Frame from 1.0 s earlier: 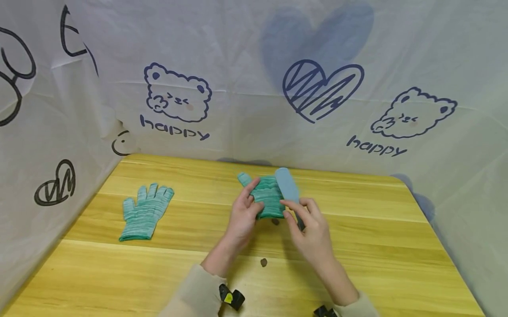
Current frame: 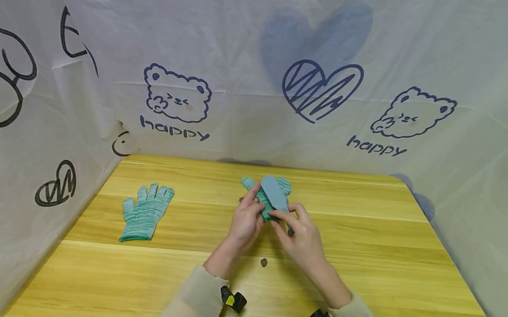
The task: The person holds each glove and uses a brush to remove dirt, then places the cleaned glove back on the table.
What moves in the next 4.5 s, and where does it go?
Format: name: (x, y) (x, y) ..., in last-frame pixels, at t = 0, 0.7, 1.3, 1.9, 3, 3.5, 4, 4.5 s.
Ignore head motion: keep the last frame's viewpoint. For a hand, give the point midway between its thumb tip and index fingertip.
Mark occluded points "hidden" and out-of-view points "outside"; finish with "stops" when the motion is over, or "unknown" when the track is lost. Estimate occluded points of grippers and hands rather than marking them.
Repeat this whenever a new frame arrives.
green knit glove: (266, 196) (268, 197) (278, 190) (292, 187) (282, 187) (276, 189) (265, 185) (260, 186)
light blue brush: (279, 203) (279, 201) (299, 194) (307, 186) (298, 182) (300, 185) (302, 187) (283, 201)
left hand: (260, 189) (264, 191) (261, 184) (279, 195) (275, 193) (269, 191) (259, 187) (258, 188)
right hand: (268, 216) (272, 214) (292, 201) (305, 195) (299, 198) (291, 202) (299, 192) (280, 204)

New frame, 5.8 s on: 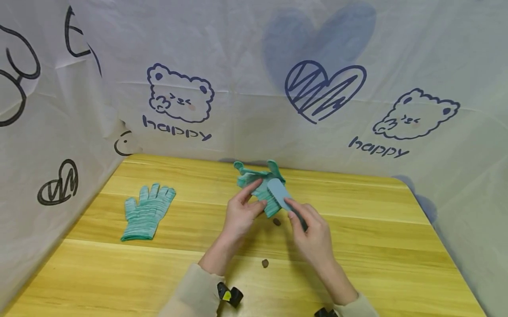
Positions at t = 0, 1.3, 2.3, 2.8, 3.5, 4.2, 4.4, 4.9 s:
green knit glove: (264, 188) (274, 187) stops

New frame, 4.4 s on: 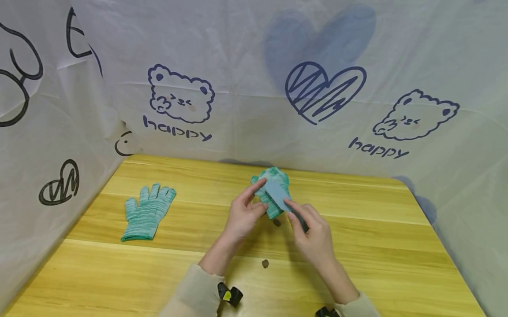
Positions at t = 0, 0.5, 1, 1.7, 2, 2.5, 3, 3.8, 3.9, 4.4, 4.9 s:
green knit glove: (272, 189) (271, 189) (271, 190) (263, 179) (251, 175) (226, 195) (215, 216) (211, 218) stops
light blue brush: (285, 203) (290, 200) (298, 197) (317, 190) (320, 189) (320, 189) (316, 191) stops
left hand: (264, 190) (263, 190) (262, 189) (250, 178) (239, 173) (222, 188) (214, 209) (206, 218) (206, 219) (207, 219) (197, 201)
right hand: (284, 205) (290, 202) (295, 199) (312, 192) (317, 190) (316, 192) (312, 193) stops

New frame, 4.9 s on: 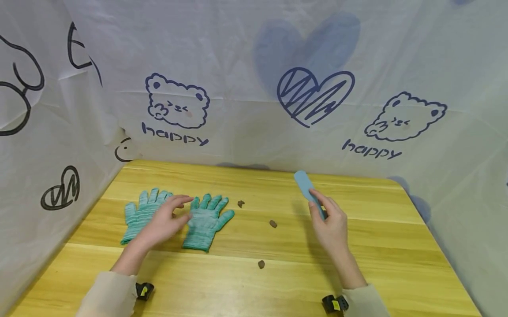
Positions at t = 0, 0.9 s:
light blue brush: (310, 194) (318, 207)
left hand: (194, 204) (149, 199)
right hand: (306, 194) (316, 205)

